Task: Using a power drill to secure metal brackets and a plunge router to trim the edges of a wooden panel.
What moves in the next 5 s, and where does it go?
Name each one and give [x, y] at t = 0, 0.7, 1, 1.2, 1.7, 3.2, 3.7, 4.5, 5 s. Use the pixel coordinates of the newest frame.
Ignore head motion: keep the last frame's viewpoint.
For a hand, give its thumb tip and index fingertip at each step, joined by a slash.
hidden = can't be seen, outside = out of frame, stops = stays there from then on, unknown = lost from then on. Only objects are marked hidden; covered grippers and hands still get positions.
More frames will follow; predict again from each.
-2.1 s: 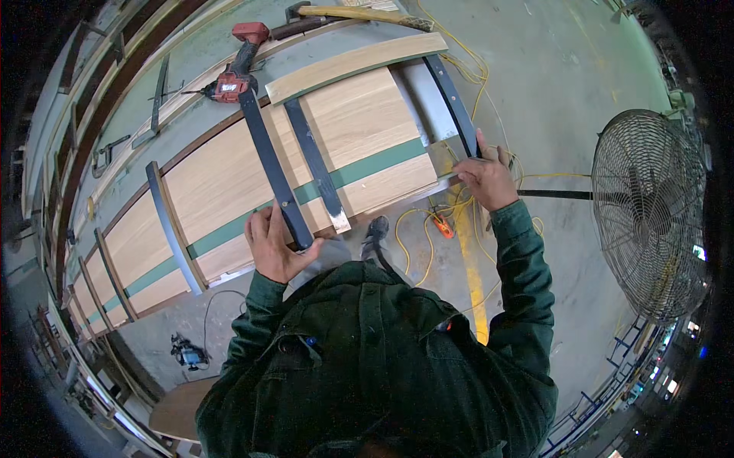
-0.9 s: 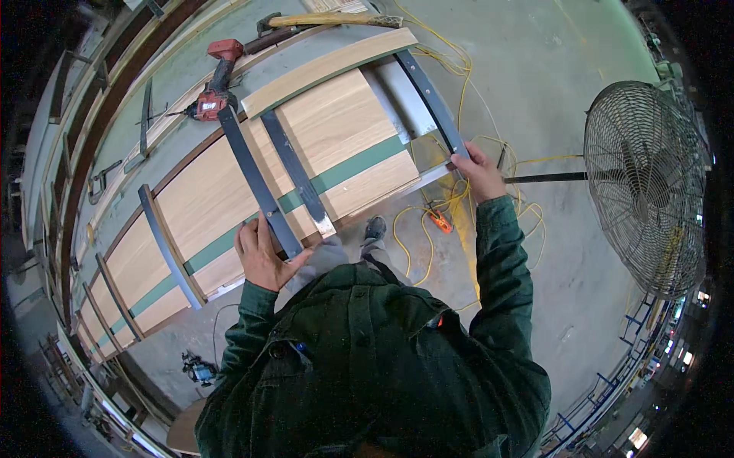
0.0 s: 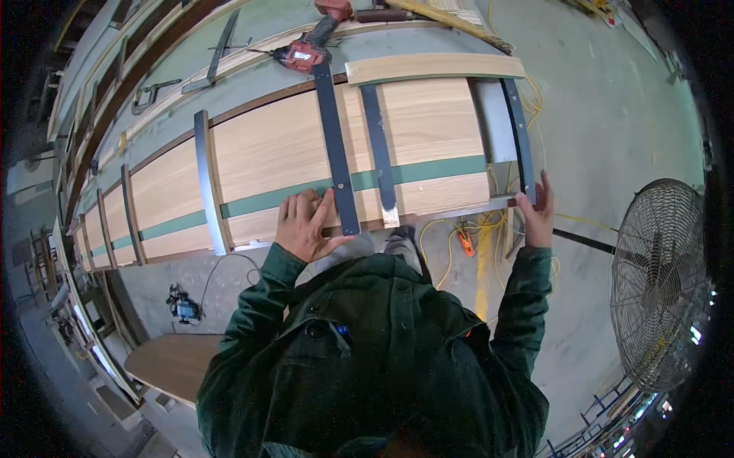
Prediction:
red cordless drill with thin twist bit: [314, 39] [314, 39] [314, 39] [320, 48] outside [146, 175] [83, 197] [124, 141] [109, 173]
left hand: [350, 238]/[329, 189] [349, 237]/[328, 192] [351, 241]/[338, 197] [351, 242]/[338, 198] [353, 235]/[334, 189] [228, 300]/[208, 293] [193, 334]/[187, 331] [147, 301]/[148, 299] [104, 285]/[104, 282]
right hand: [521, 196]/[538, 174] [458, 134]/[449, 109] [348, 36]/[319, 32] [329, 30]/[300, 37] [431, 22]/[419, 0] [179, 167]/[166, 145] [98, 177]/[89, 166] [128, 126]/[124, 113] [89, 255]/[82, 244]

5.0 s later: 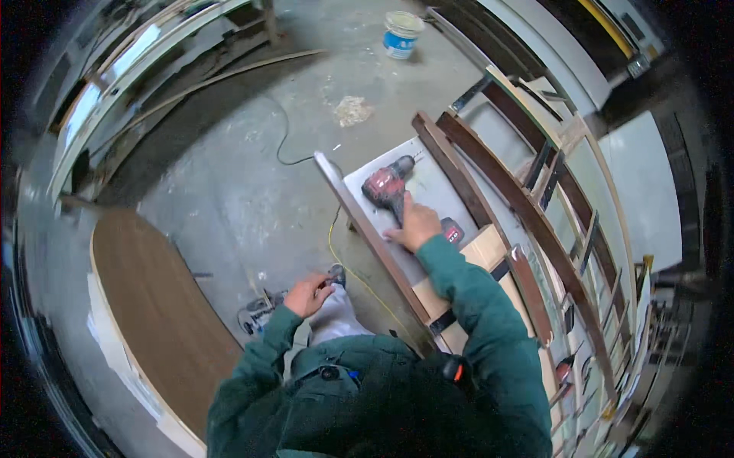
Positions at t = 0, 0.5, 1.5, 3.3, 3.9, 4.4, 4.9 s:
red and black impact driver: [390, 191] [443, 139] outside [587, 447] outside outside outside
black and red battery pack: [452, 231] [463, 321] [464, 431] [504, 421] [515, 449] outside outside
left hand: [331, 289]/[331, 278] [387, 236]/[373, 180] [498, 452]/[498, 441] [530, 427]/[538, 422] outside outside outside
right hand: [393, 230]/[409, 192] [444, 205]/[446, 177] outside [583, 440]/[582, 434] outside outside outside

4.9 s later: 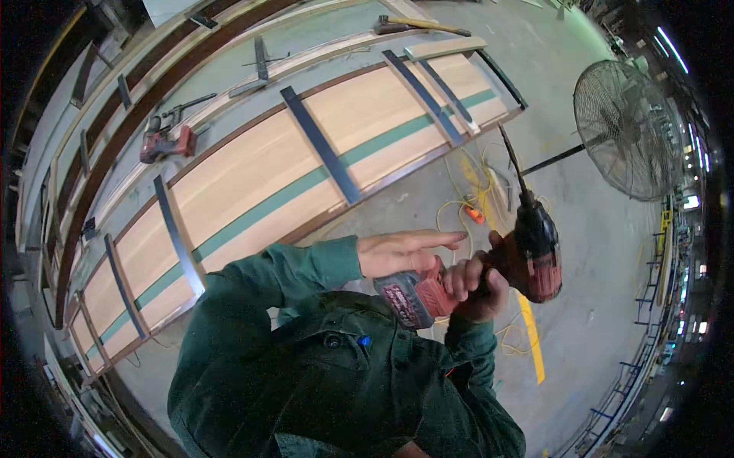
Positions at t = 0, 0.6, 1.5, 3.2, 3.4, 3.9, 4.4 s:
red and black impact driver: [510, 266] [548, 147] [518, 99] [505, 95] [513, 93] [521, 132] [381, 195]
black and red battery pack: [403, 298] [545, 193] [542, 121] hidden hidden [509, 190] [389, 269]
left hand: [434, 263]/[460, 239] [455, 162]/[429, 127] [453, 159]/[442, 123] [458, 158]/[448, 121] [454, 158]/[444, 122] [445, 168]/[442, 131] [350, 312]/[324, 304]
right hand: [496, 277]/[490, 231] [541, 166]/[539, 145] [528, 116]/[510, 99] [524, 109]/[500, 93] [527, 106]/[503, 88] [518, 143]/[505, 136] [381, 215]/[363, 209]

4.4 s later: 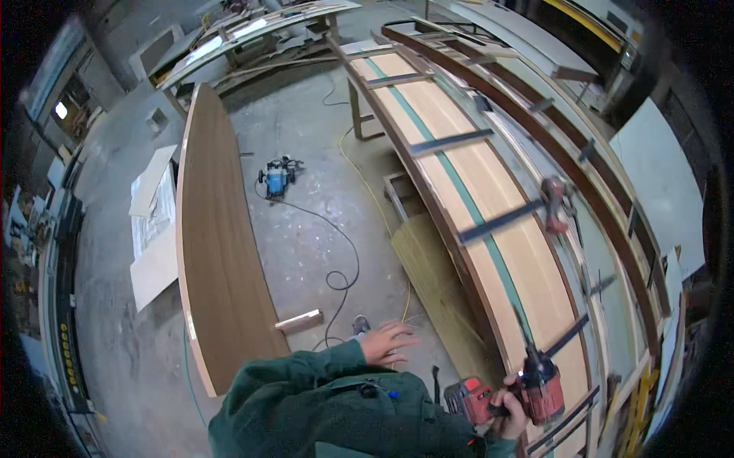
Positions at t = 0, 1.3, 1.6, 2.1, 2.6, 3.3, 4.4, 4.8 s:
red and black impact driver: [522, 395] [442, 108] [407, 72] [402, 66] [405, 62] [401, 67] [422, 63] [496, 135]
black and red battery pack: [458, 401] [412, 129] [392, 83] hidden hidden hidden hidden [516, 141]
left hand: [406, 360]/[422, 339] [363, 102]/[382, 86] [363, 97]/[378, 87] [364, 96]/[380, 87] [362, 97]/[379, 85] stops
right hand: [509, 396]/[510, 382] [428, 115]/[441, 105] [396, 75]/[401, 72] [390, 67]/[396, 67] [393, 61]/[395, 63] [390, 65]/[397, 68] [423, 63]/[429, 63] [496, 138]/[503, 128]

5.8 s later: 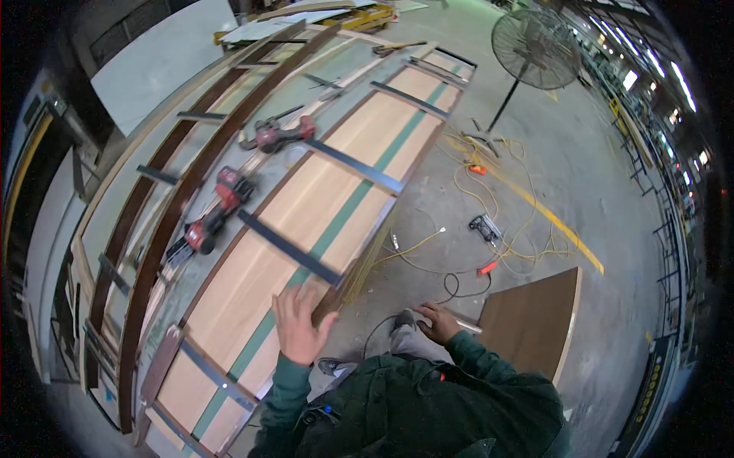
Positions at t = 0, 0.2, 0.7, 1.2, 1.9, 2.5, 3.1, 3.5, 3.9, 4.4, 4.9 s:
blue plunge router: [358, 449] [358, 449] [358, 449] [358, 449] [358, 449] [358, 449] [358, 449] [358, 449] [358, 449] [356, 436] outside
left hand: [332, 316]/[310, 293] [372, 266]/[353, 240] [431, 186]/[415, 163] [416, 113]/[390, 104] [414, 113]/[394, 105] [477, 212]/[467, 221] [464, 301]/[457, 316] [443, 392]/[441, 401] [420, 393]/[421, 394] [425, 409]/[428, 410] [404, 420]/[401, 421]
right hand: [421, 324]/[417, 308] [455, 321]/[452, 309] [492, 252]/[489, 242] [512, 191]/[509, 185] [431, 74]/[424, 69] [440, 163]/[432, 166] [422, 328]/[416, 344] [397, 423]/[395, 435] [374, 436]/[369, 443] [377, 444]/[373, 442] outside

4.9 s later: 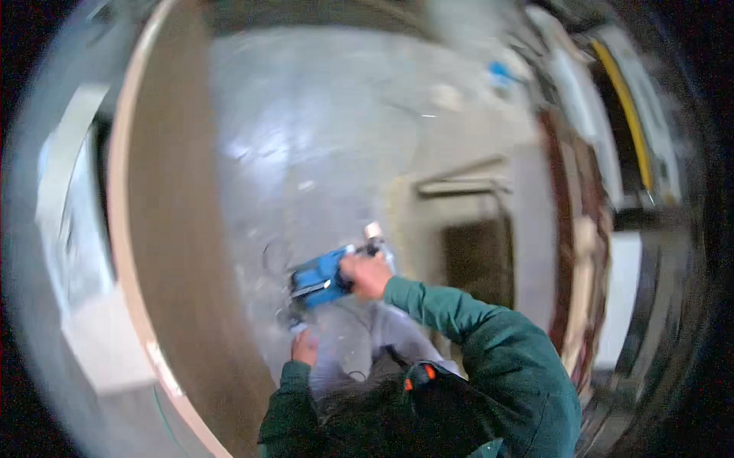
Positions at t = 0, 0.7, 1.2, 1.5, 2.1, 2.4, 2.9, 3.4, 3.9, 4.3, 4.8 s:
blue plunge router: [330, 278] [581, 325] [602, 301] [589, 286] [590, 286] [581, 303] [592, 312] [590, 287] [600, 296] stops
left hand: [318, 339]/[311, 328] [551, 302]/[550, 282] [604, 302]/[584, 289] [606, 274]/[594, 258] [573, 305]/[582, 278] unknown
right hand: [359, 283]/[353, 268] [600, 340]/[606, 331] [622, 287]/[611, 290] [620, 284]/[609, 286] [621, 285]/[609, 286] [622, 286]/[611, 289] [625, 290]/[614, 293] [620, 286]/[608, 287] [619, 282]/[608, 283] [617, 285]/[608, 284] [617, 290]/[609, 292]

